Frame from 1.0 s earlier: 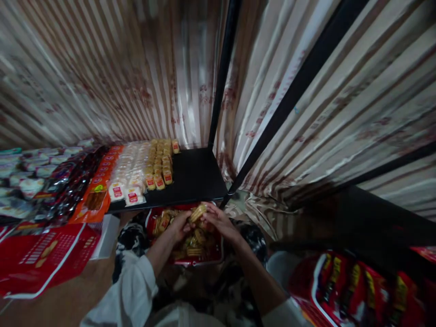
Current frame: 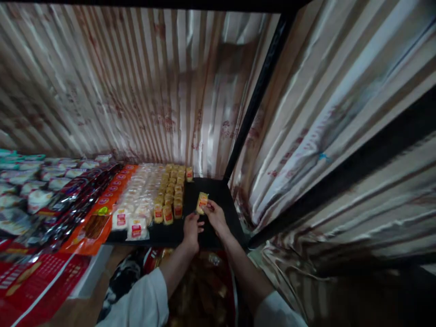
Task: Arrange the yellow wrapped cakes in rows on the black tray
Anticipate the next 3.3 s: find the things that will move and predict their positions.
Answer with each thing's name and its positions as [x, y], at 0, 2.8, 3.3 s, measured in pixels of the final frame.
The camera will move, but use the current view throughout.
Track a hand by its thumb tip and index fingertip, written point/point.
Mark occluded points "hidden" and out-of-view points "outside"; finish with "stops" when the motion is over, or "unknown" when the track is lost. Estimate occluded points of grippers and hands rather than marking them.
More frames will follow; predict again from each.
yellow wrapped cake: [202, 203] [189, 177] [189, 177]
left hand: [198, 216]/[198, 213] [210, 282]/[211, 286] [210, 288]/[213, 286]
right hand: [202, 206]/[202, 202] [218, 271]/[214, 262] [217, 268]/[214, 262]

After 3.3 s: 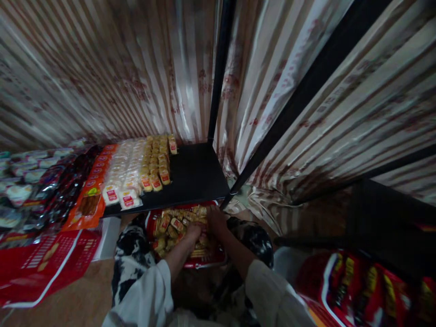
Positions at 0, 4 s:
left hand: [203, 229]/[206, 227] [178, 158]/[179, 157]
right hand: [209, 214]/[207, 211] [180, 158]/[180, 152]

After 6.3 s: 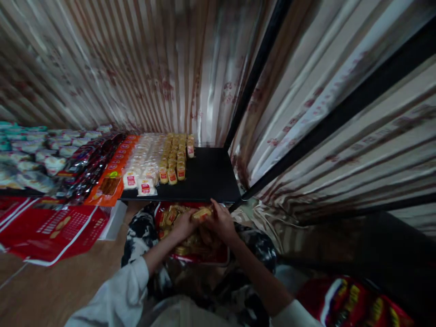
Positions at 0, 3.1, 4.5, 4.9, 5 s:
yellow wrapped cake: [202, 214] [188, 147] stops
left hand: [198, 220]/[200, 211] [198, 169]/[199, 165] unknown
right hand: [207, 215]/[207, 202] [199, 151]/[198, 150] unknown

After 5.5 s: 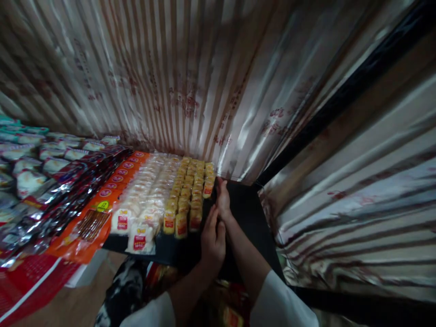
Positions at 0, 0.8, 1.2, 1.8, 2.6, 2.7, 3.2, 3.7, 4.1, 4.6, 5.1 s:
left hand: [218, 222]/[219, 208] [178, 250]/[184, 231] [177, 249]/[183, 229] [181, 247]/[184, 225] [182, 243]/[185, 220] [182, 243]/[186, 220] [186, 241]/[188, 222] [187, 240]/[189, 221] [187, 240]/[189, 221] [186, 239]/[188, 220] [183, 241]/[187, 221]
right hand: [226, 182]/[219, 177] [200, 215]/[205, 204] [196, 216]/[203, 205] [177, 200]/[176, 193] [177, 186]/[182, 179] [178, 183]/[182, 176] [179, 176]/[184, 172] [181, 167]/[187, 166] [183, 161]/[189, 162] [182, 161]/[186, 160] [203, 225]/[211, 213]

